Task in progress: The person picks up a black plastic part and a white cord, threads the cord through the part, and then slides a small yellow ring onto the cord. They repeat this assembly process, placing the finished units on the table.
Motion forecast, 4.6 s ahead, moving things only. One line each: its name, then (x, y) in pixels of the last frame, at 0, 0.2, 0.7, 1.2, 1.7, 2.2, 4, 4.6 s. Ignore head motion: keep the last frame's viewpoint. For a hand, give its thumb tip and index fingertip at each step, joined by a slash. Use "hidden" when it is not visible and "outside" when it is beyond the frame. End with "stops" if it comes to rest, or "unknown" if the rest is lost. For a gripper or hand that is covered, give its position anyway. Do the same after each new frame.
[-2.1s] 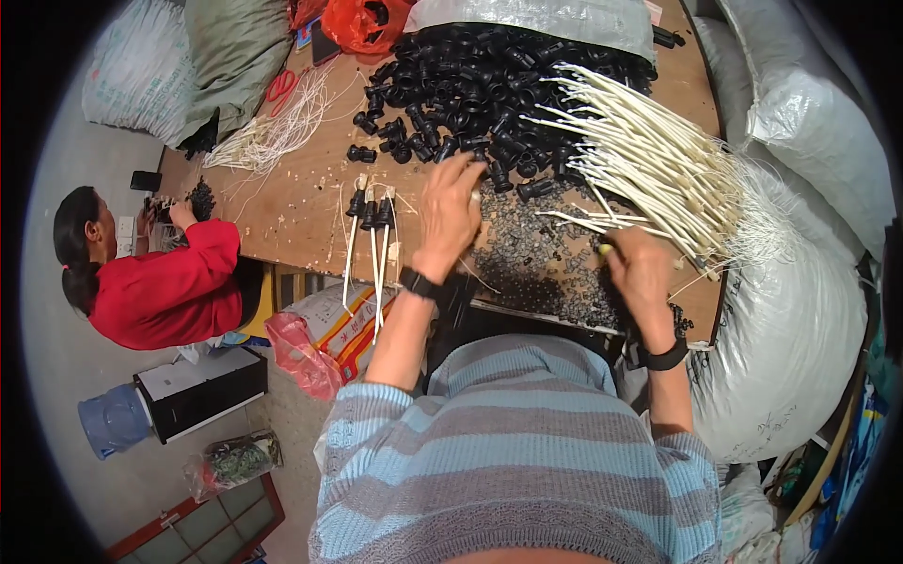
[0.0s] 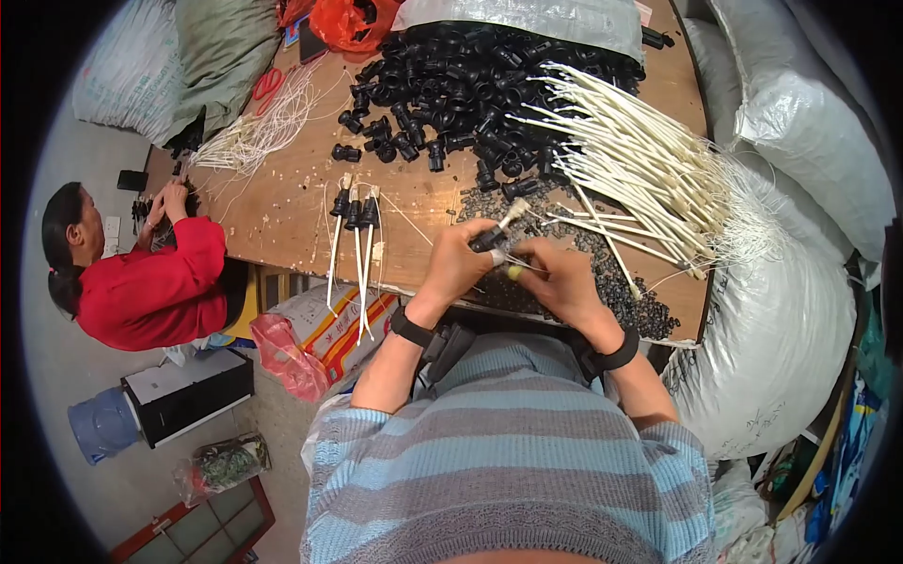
black plastic socket: (487, 238) (486, 246) (500, 258) (503, 258) (504, 257) (505, 260) (512, 255) (512, 277)
white cord: (505, 221) (505, 232) (490, 261) (436, 252) (436, 250) (427, 264) (430, 274) (435, 270)
left hand: (506, 252)/(508, 231) (486, 261)/(498, 239) (495, 273)/(512, 248) (504, 264)/(512, 246) (508, 260)/(513, 242) (496, 262)/(503, 252) (508, 268)/(522, 241) (509, 282)/(522, 265)
right hand: (513, 274)/(521, 260) (533, 260)/(531, 253) (527, 261)/(526, 255) (532, 263)/(530, 259) (531, 262)/(527, 245) (522, 264)/(518, 246) (543, 270)/(535, 248) (529, 280)/(534, 277)

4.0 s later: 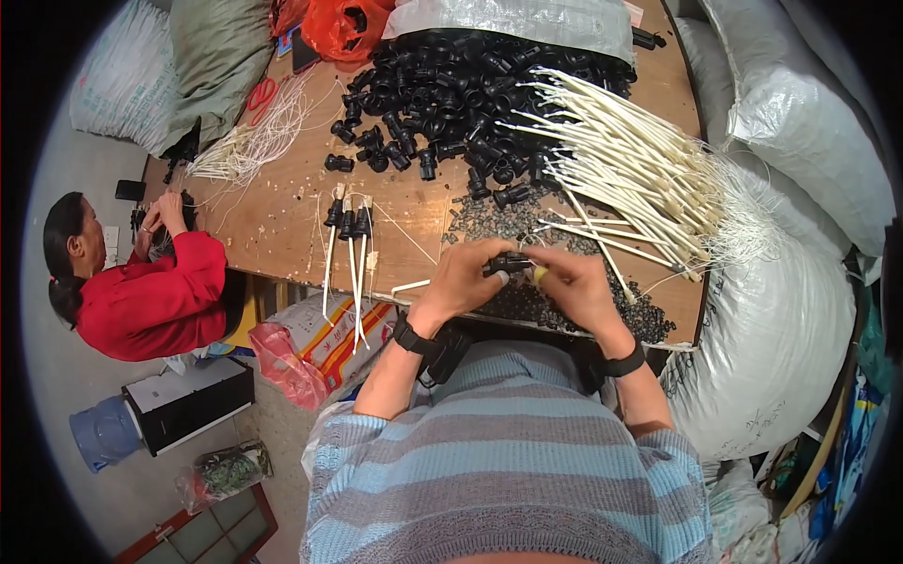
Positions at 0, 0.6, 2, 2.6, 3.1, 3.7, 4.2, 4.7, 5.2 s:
black plastic socket: (505, 264) (505, 285) (319, 218) stops
white cord: (423, 283) (429, 279) (312, 256) stops
black plastic socket: (477, 182) (477, 182) (451, 211) (467, 237) (458, 234) (484, 254) (499, 272) (498, 267) (517, 270)
white cord: (600, 243) (600, 243) (516, 229) (512, 253) (473, 220) (504, 242) (429, 284) (421, 272) (483, 289)
left hand: (501, 276)/(516, 249) (503, 290)/(516, 272) (451, 224)/(459, 198) (455, 238)/(477, 223) (477, 255)/(480, 230) (475, 266)/(488, 240) (489, 277)/(509, 251) (489, 263)/(491, 257) (440, 203)/(450, 188)
right hand: (536, 277)/(529, 256) (523, 287)/(528, 284) (562, 261)/(558, 247) (556, 276)/(546, 251) (596, 260)/(599, 262) (529, 262)/(523, 251) (516, 276)/(511, 263) (514, 271)/(513, 261) (534, 261)/(530, 254)

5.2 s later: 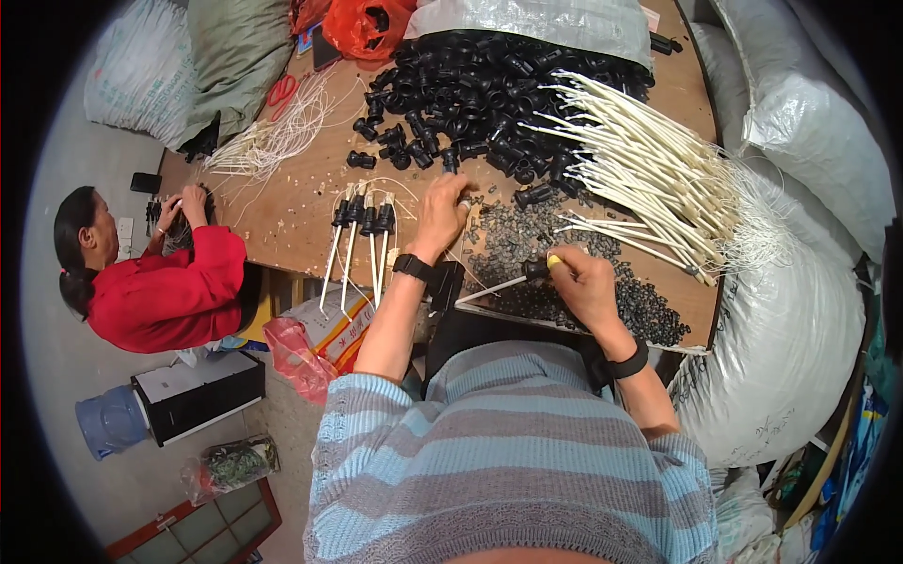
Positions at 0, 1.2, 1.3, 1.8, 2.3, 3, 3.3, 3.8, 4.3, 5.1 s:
black plastic socket: (536, 268) (526, 257) (530, 262) (535, 265) (502, 251) (364, 200) stops
white cord: (502, 286) (451, 255) (450, 259) (453, 262) (418, 268) (345, 240) stops
black plastic socket: (533, 196) (533, 196) (533, 196) (533, 196) (533, 196) (534, 198) (506, 206) (500, 235) (491, 225) (521, 258)
white cord: hidden hidden hidden (626, 240) (626, 240) (615, 243) (574, 214) (561, 254) (509, 204) (446, 276)
left hand: (460, 201)/(471, 186) (518, 252)/(523, 243) (519, 253)/(526, 238) (520, 271)/(535, 248) (489, 256)/(497, 242) (526, 207)/(537, 189) (505, 216)/(510, 191) (490, 231)/(514, 219) (492, 241)/(495, 225) (501, 267)/(523, 244)
right hand: (553, 260)/(549, 253) (548, 261)/(544, 247) (548, 265)/(544, 252) (552, 273)/(547, 254) (544, 263)/(545, 245) (646, 254)/(644, 246) (614, 251)/(612, 239) (601, 265)/(600, 237) (581, 265)/(581, 260) (547, 262)/(540, 253)

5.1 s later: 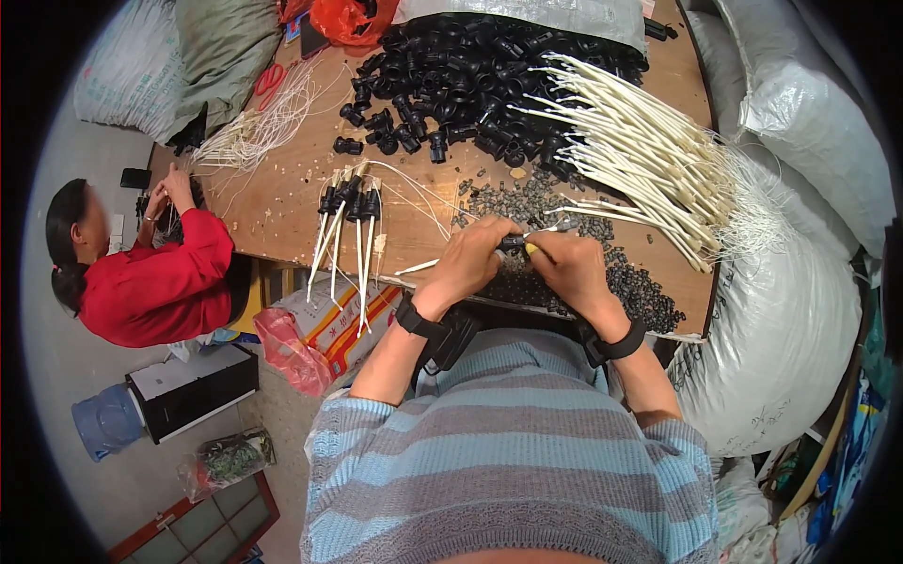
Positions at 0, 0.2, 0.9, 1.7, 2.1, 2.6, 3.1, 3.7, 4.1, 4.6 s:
black plastic socket: (511, 244) (512, 256) (512, 251) (531, 247) (540, 249) (529, 240) (530, 246) (528, 262) (403, 209) (390, 205)
white cord: (435, 264) (432, 264) (432, 250) (489, 259) (465, 254) (456, 230) (445, 263) (443, 262) (364, 260) hidden
left hand: (491, 254)/(513, 230) (500, 260)/(524, 233) (500, 245)/(509, 240) (428, 193)/(430, 182) (533, 238)/(546, 234) (522, 239)/(529, 228) (515, 257)/(532, 230) (520, 267)/(533, 252) (416, 218)/(407, 200) (430, 157)/(445, 140)
right hand: (539, 248)/(531, 239) (535, 259)/(524, 246) (526, 256)/(523, 241) (550, 241)/(547, 236) (543, 234)/(540, 232) (542, 240)/(544, 242) (555, 252)/(544, 234) (538, 265)/(545, 260) (558, 249)/(557, 225) (643, 230)/(644, 220)

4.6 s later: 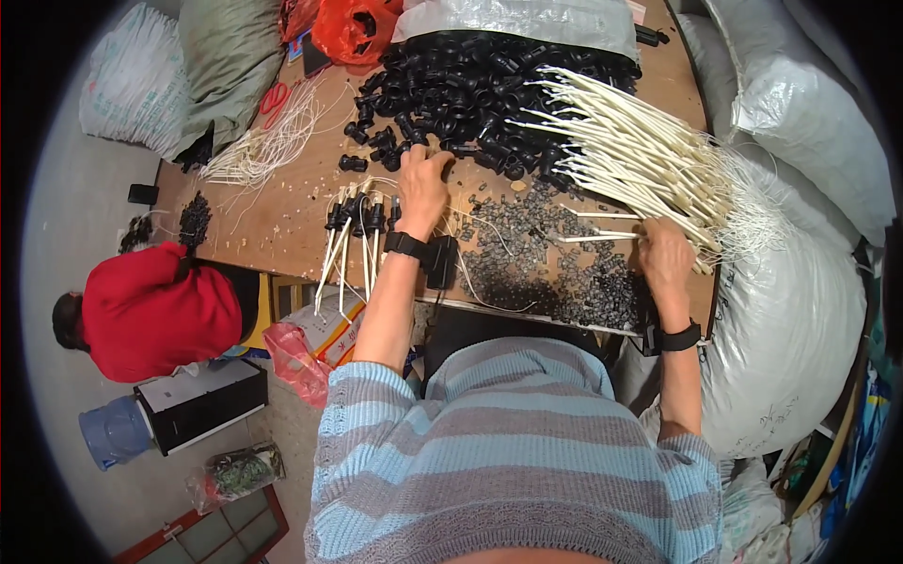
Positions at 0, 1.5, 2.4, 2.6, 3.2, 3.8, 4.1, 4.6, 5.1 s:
black plastic socket: (437, 158) (452, 224) (517, 246) (519, 250) (511, 245) (520, 268) (516, 254) (517, 258) (528, 270)
white cord: (621, 237) (470, 202) (442, 262) (443, 266) (440, 259) (455, 265) (448, 258) (441, 265) (499, 288)
left hand: (434, 172)/(448, 155) (478, 235)/(472, 223) (492, 253)/(517, 234) (495, 259)/(519, 240) (487, 253)/(506, 235) (509, 270)/(532, 243) (515, 264)/(524, 237) (508, 259)/(515, 249) (473, 208)/(481, 192)
right hand: (644, 237)/(644, 226) (613, 251)/(614, 250) (552, 255)/(544, 247) (544, 260)/(537, 252) (550, 254)/(545, 243) (534, 270)/(528, 252) (542, 268)/(536, 254) (535, 264)/(528, 246) (544, 264)/(540, 257)

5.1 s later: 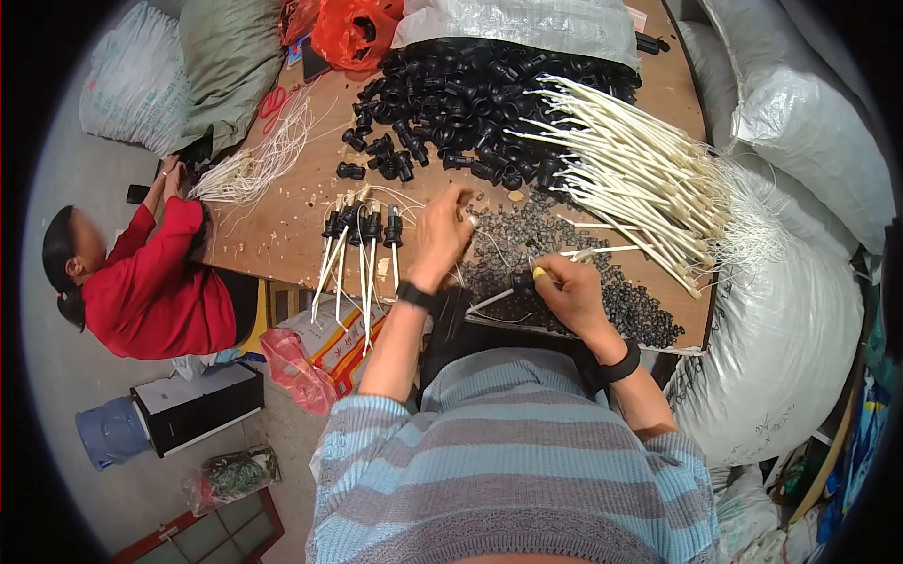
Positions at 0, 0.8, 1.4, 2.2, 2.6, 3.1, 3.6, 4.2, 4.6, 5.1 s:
black socket with white cord: (343, 220) (343, 220) (343, 220) (343, 220) (343, 220) (343, 220) (343, 220) (343, 220) (327, 225) (322, 227)
black socket with white cord: (372, 226) (372, 226) (372, 226) (372, 226) (372, 226) (372, 226) (372, 226) (372, 226) (362, 223) (348, 231)
black socket with white cord: (357, 231) (357, 231) (357, 231) (357, 231) (357, 231) (357, 231) (357, 231) (357, 231) (350, 233) (336, 240)
black plastic socket: (330, 224) (330, 224) (330, 224) (330, 224) (330, 224) (330, 224) (330, 224) (330, 224) (315, 229) (311, 231)
black plastic socket: (354, 213) (354, 213) (354, 213) (354, 213) (354, 213) (354, 213) (354, 213) (354, 213) (342, 238) (326, 227)
white cord: (336, 254) (336, 254) (336, 254) (336, 254) (336, 254) (336, 254) (336, 254) (336, 254) (342, 287) (323, 270)
black plastic socket: (392, 230) (392, 230) (392, 230) (392, 230) (392, 230) (392, 230) (392, 230) (392, 230) (379, 219) (365, 224)
white cord: (395, 271) (395, 271) (395, 271) (395, 271) (395, 271) (395, 271) (395, 271) (395, 271) (378, 278) hidden
black plastic socket: (523, 282) (529, 259) (525, 265) (534, 283) (481, 252) (330, 225) (325, 232) (309, 224) (312, 221) (302, 224)
white cord: (494, 299) (454, 260) (450, 244) (449, 279) (405, 286) (313, 294) (309, 307) (305, 259) (305, 244) (293, 267)
left hand: (469, 218)/(477, 202) (522, 258)/(531, 247) (521, 262)/(531, 244) (525, 287)/(542, 271) (474, 256)/(482, 236) (347, 230)/(331, 213) (343, 244)/(329, 226) (315, 234)/(299, 213) (313, 246)/(303, 218) (420, 224)/(433, 200)
right hand: (539, 275)/(536, 268) (543, 262)/(549, 271) (549, 267)/(543, 260) (546, 291)/(552, 282) (556, 256)/(550, 230) (500, 293)/(496, 269) (470, 294)/(466, 277) (415, 270)/(420, 223) (388, 256)/(401, 233) (401, 316)/(405, 309)

